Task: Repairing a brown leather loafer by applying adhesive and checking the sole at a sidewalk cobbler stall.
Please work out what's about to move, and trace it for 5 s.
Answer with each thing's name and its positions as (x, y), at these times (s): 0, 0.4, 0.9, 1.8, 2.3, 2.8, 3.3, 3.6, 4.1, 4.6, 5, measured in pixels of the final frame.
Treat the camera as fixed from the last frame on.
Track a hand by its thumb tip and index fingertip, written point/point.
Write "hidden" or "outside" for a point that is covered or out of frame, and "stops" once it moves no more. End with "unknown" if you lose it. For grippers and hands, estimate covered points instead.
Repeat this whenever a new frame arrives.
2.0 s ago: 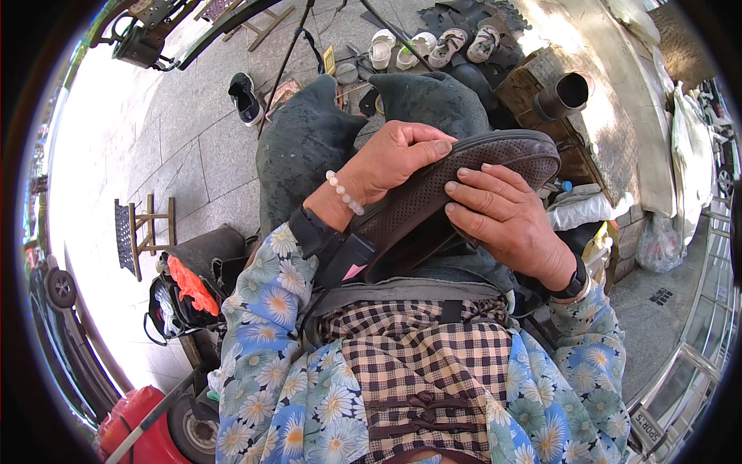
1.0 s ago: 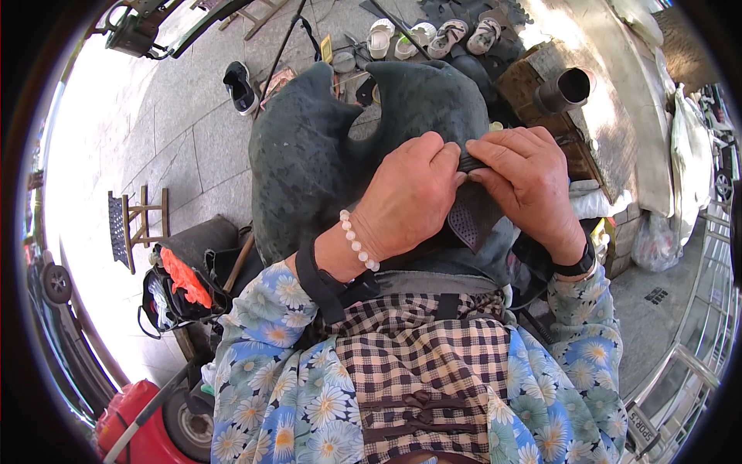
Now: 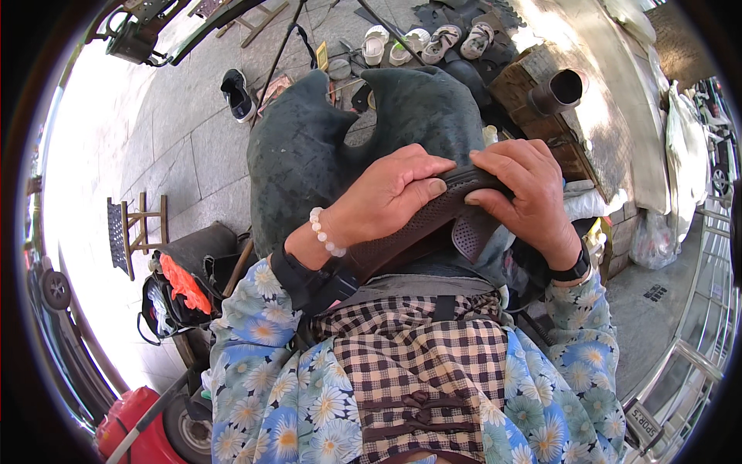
brown perforated leather loafer: (444, 215) (441, 210) (435, 205) (429, 176) (399, 154) (342, 142) (343, 147) (347, 145) (359, 138) stops
left hand: (440, 189)/(451, 167) (447, 174)/(443, 174) (454, 133)/(444, 150) (384, 221)/(385, 145) (358, 167)/(362, 131) (325, 148)/(363, 150) (334, 156)/(364, 156) (337, 153)/(367, 151) (337, 151)/(348, 134) (330, 153)/(355, 153) (331, 156)/(354, 158)
right hand: (476, 197)/(484, 158) (470, 188)/(476, 132) (468, 187)/(481, 118) (520, 127)/(493, 114) (485, 96)/(460, 82) (378, 124)/(384, 75) (381, 127)/(389, 80) (386, 126)/(389, 84) (395, 130)/(394, 94) (398, 136)/(399, 102) (405, 138)/(407, 110)

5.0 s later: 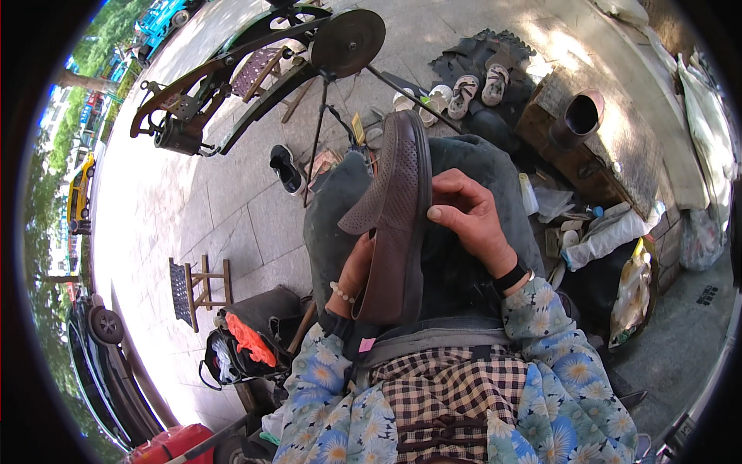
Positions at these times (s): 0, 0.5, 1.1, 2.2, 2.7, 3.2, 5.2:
left hand: (376, 230)/(398, 228) (380, 232)/(399, 231) (391, 241)/(415, 240) (389, 231)/(396, 214) (388, 227)/(395, 210) (387, 229)/(402, 222) (384, 234)/(384, 212)
right hand: (431, 215)/(429, 189) (439, 205)/(436, 197) (431, 194)/(431, 187) (428, 226)/(418, 186) (427, 222)/(419, 182) (426, 221)/(421, 182) (435, 213)/(437, 195)

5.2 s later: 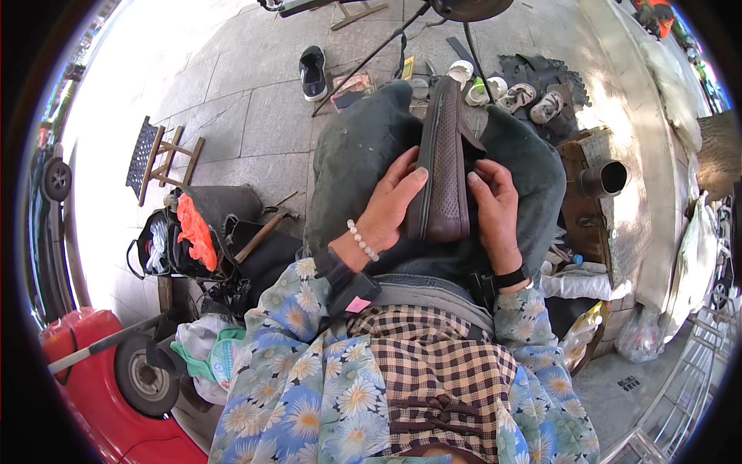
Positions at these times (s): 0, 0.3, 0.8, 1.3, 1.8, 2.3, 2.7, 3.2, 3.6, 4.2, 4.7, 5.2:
brown perforated leather loafer: (444, 162) (450, 153) (464, 155) (476, 165) (475, 166) (472, 166) (470, 165) (462, 173) (472, 179) (324, 120) (295, 173) (297, 114)
left hand: (423, 170)/(422, 149) (432, 184)/(423, 147) (437, 206)/(426, 147) (440, 216)/(445, 162) (439, 215)/(445, 164) (436, 218)/(443, 164) (440, 212)/(443, 162) (440, 200)/(442, 161) (456, 207)/(454, 166) (275, 155)/(293, 127) (268, 170)/(285, 165) (312, 182)/(310, 185)
right hand: (469, 177)/(476, 162) (481, 166)/(461, 154) (498, 180)/(460, 151) (494, 187)/(475, 154) (491, 189)/(470, 157) (486, 193)/(469, 158) (487, 188)/(470, 155) (491, 182)/(469, 150) (507, 184)/(479, 145) (551, 213)/(516, 154) (569, 190)/(561, 159) (575, 191)/(566, 163)

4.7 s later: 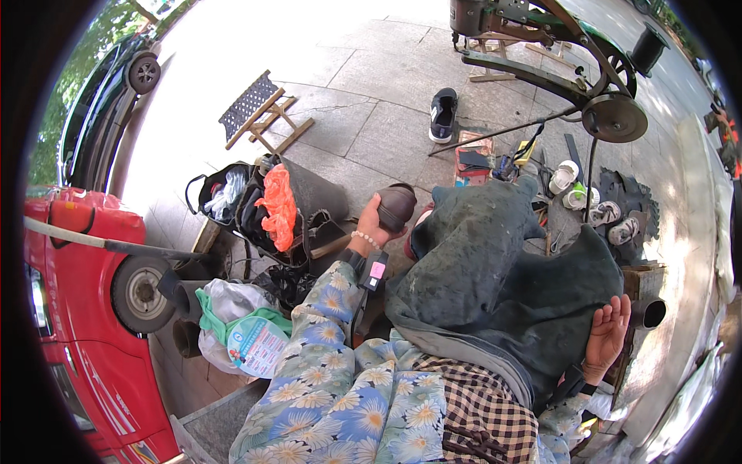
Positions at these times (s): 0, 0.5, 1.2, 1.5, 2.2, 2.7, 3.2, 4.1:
brown perforated leather loafer: (397, 206) (417, 157) stops
white jug screw cap: hidden hidden hidden hidden hidden hidden (624, 360) (583, 309)
left hand: (376, 193)/(392, 196) (406, 221)/(400, 221) (365, 285)/(360, 277) (372, 226)/(374, 213) (434, 248)/(438, 200) (424, 236)/(424, 191) (420, 238)/(425, 194) (420, 249)/(420, 201)
right hand: (619, 320)/(622, 292) (623, 322)/(625, 297) (628, 331)/(630, 298) (581, 352)/(590, 331) (555, 339)/(554, 333) (605, 361)/(614, 362) (619, 365)/(626, 360) (583, 315)/(584, 301)

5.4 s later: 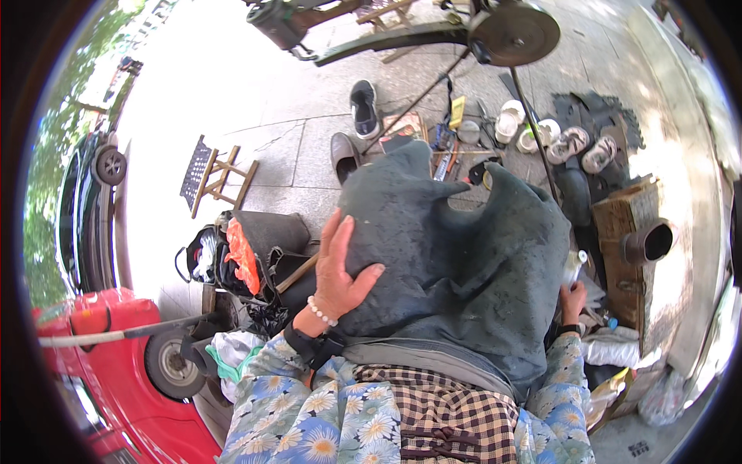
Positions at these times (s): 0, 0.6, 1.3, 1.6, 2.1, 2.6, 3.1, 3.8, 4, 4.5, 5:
translucent plastic jug: (572, 270) (579, 247) (498, 260) (437, 314) (415, 309) (406, 308) (402, 308) (398, 309) (398, 306) (402, 318) (584, 353)
white jug screw cap: (581, 256) (600, 222) (535, 190) (389, 299) (371, 315) (370, 311) (369, 309) (374, 313) (376, 306) (367, 324) (632, 310)
left hand: (373, 265)/(348, 218) (387, 263)/(358, 219) (346, 238)/(352, 219) (390, 260)/(399, 231) (380, 313)/(383, 271) (373, 306)/(373, 270) (367, 311)/(369, 276) (372, 315)/(371, 287) (374, 306)/(372, 288) (385, 316)/(383, 287) (355, 280)/(368, 270)
right hand: (560, 286)/(571, 287) (593, 238)/(594, 248) (568, 227)/(563, 233) (448, 293)/(464, 285) (420, 307)/(437, 291) (415, 309)/(436, 303) (409, 312)/(422, 300) (402, 320)/(416, 310) (403, 316)/(417, 307) (417, 322)/(425, 307) (627, 325)/(614, 329)

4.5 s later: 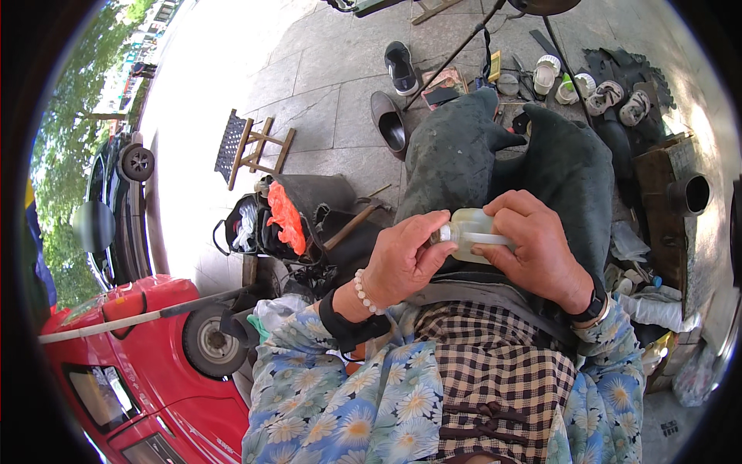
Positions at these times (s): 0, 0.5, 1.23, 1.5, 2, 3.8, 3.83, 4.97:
translucent plastic jug: (474, 235) (710, 253) (614, 215) (617, 195) stops
white jug screw cap: (444, 233) (704, 202) (627, 194) (630, 180) stops
black thread wound on a wooden stick: hidden hidden hidden (627, 198) (627, 198) (622, 225) (622, 225) (561, 164)
left hand: (450, 246)/(446, 213) (415, 211)/(426, 205) (398, 203)/(406, 208) (376, 204)/(383, 212) (376, 191)/(384, 201) (404, 194)/(409, 204) (407, 193)/(411, 202) (534, 166)/(529, 114)
right hand: (485, 248)/(495, 229) (689, 235)/(678, 243) (602, 221)/(606, 225) (603, 206)/(606, 210) (593, 230)/(603, 227) (620, 243)/(621, 243) (620, 247)/(621, 247) (588, 229)/(585, 189)

